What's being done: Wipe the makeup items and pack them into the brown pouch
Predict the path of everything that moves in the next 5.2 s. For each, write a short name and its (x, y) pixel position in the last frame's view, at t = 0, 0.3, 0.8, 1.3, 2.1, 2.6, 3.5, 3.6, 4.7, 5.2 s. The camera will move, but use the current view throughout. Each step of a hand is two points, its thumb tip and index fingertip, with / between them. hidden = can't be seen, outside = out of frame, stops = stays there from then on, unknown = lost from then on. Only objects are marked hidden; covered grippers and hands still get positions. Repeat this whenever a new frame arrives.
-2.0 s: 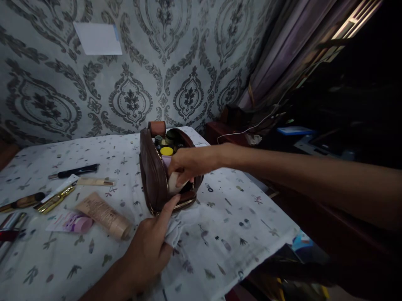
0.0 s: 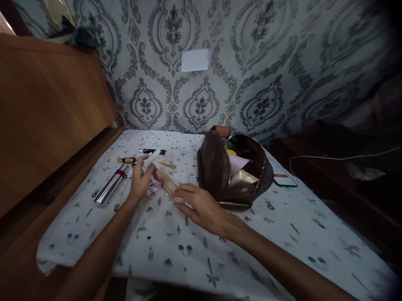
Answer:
small pink tube: (153, 184) (153, 184) (161, 180) (163, 184) (176, 194) (297, 149) (252, 170) (250, 170) hidden (255, 172)
white wiping cloth: (151, 164) (134, 161) (157, 172) (151, 176) (169, 198) hidden hidden hidden hidden hidden
left hand: (153, 164)/(151, 158) (139, 161)/(138, 160) (158, 172)/(163, 168) (145, 163)/(157, 165) (171, 178)/(168, 170) (245, 189)/(258, 182) (240, 168)/(237, 171) (240, 167)/(238, 171) (207, 193)/(215, 190) (189, 205)/(191, 206)
right hand: (175, 203)/(171, 200) (154, 188)/(151, 182) (160, 184)/(157, 177) (168, 194)/(172, 188) (174, 216)/(177, 201) (289, 149)/(277, 158) (257, 172)/(256, 173) (260, 171)/(250, 168) (271, 168)/(250, 171) unknown

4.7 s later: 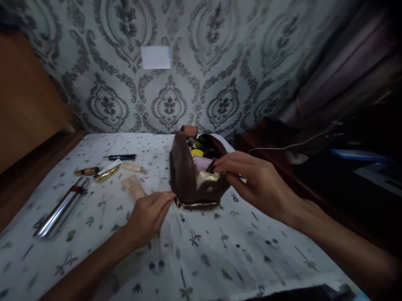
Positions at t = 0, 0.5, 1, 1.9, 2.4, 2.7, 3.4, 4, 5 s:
white wiping cloth: hidden hidden (142, 198) hidden hidden (123, 196) (124, 223) (130, 201) (128, 209)
shiny gold mascara tube: (108, 174) (108, 174) (108, 174) (109, 173) (121, 168) (148, 182) (139, 196) stops
left hand: (171, 201)/(179, 197) (157, 216)/(161, 215) (151, 209)/(153, 211) (99, 180)/(101, 179) (112, 180)/(114, 172) (131, 191)/(136, 183) (126, 181)/(133, 195) (134, 196)/(136, 179) (133, 186)/(136, 189)

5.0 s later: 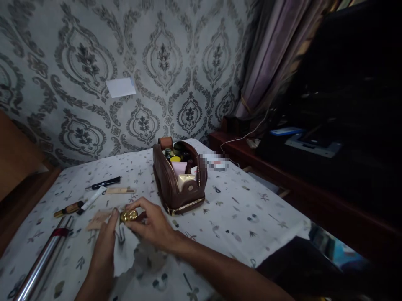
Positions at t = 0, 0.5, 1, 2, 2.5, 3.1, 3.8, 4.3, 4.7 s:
white wiping cloth: (119, 232) (159, 179) (166, 177) (176, 173) (177, 172) (172, 170) (86, 223) hidden hidden
shiny gold mascara tube: (129, 217) (206, 158) (201, 143) (188, 156) (184, 159) (178, 159) stops
gold and black cosmetic bottle: (69, 209) (69, 209) (69, 209) (69, 209) (69, 209) (69, 209) (75, 207) stops
left hand: (121, 207)/(124, 210) (163, 175)/(165, 170) (179, 173)/(186, 168) (173, 180)/(185, 171) (176, 178)/(185, 170) (171, 178)/(179, 170) (83, 198)/(85, 198) (67, 209)/(75, 203) (69, 209)/(75, 205)
right hand: (124, 226)/(127, 212) (203, 163)/(201, 156) (199, 146)/(198, 137) (188, 159)/(188, 159) (188, 160)/(185, 159) (190, 157)/(191, 161) (142, 222)/(138, 226) stops

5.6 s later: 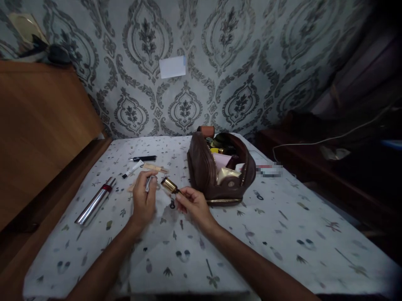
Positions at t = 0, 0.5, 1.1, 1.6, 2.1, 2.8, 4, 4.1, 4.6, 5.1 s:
white wiping cloth: (151, 183) (156, 198) (161, 214) (152, 201) (158, 201) (167, 203) (160, 210) (159, 209) (164, 210) (157, 201)
gold and black cosmetic bottle: (171, 186) (183, 205) (174, 199) (169, 206) (182, 196) (177, 195) (174, 198) (174, 199) (177, 198) (169, 195)
left hand: (156, 179)/(160, 176) (178, 198)/(178, 199) (167, 178)/(165, 189) (150, 172)/(157, 181) unknown
right hand: (174, 195)/(176, 199) (171, 210)/(173, 209) (176, 205)/(175, 203) (178, 206)/(174, 207) (184, 197)/(179, 199) (181, 202)/(176, 195) (181, 204)/(174, 196) (179, 203)/(172, 197) (179, 201)/(175, 196) (174, 203)/(171, 196)

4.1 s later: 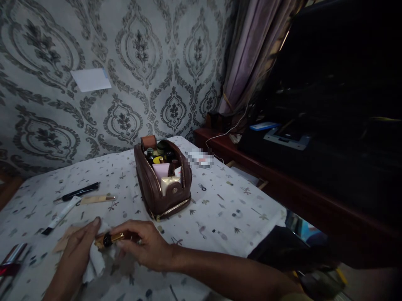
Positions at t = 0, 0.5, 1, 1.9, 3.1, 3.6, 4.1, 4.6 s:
white wiping cloth: (95, 261) (100, 261) (90, 252) (103, 237) hidden (89, 242) (93, 253) (113, 256)
gold and black cosmetic bottle: (111, 239) (114, 236) (106, 237) (110, 226) (126, 224) (117, 235) (112, 240) (121, 231)
left hand: (103, 217)/(101, 235) (103, 220)/(98, 241) (90, 213)/(96, 227) (104, 223)/(113, 222) unknown
right hand: (115, 244)/(108, 237) (117, 240)/(114, 233) (113, 243)/(110, 235) (111, 244)/(118, 237) (122, 224)/(124, 216) (109, 242)/(118, 229) (110, 251)/(116, 243) (117, 245)/(112, 231)

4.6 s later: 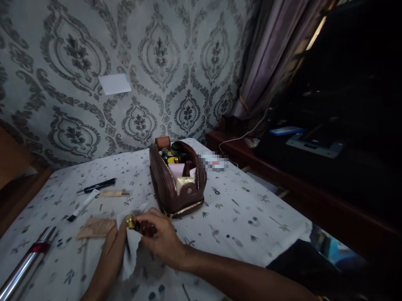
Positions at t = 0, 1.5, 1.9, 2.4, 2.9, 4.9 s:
white wiping cloth: (131, 247) (169, 167) (167, 171) (167, 171) (167, 170) hidden
gold and black cosmetic bottle: (138, 225) (193, 158) (193, 162) (190, 164) stops
left hand: (129, 218)/(133, 224) (174, 168)/(174, 162) (171, 175)/(174, 163) stops
right hand: (135, 237)/(131, 223) (194, 156)/(193, 148) (192, 161)/(189, 156) (190, 162)/(187, 160) (190, 162)/(188, 161) unknown

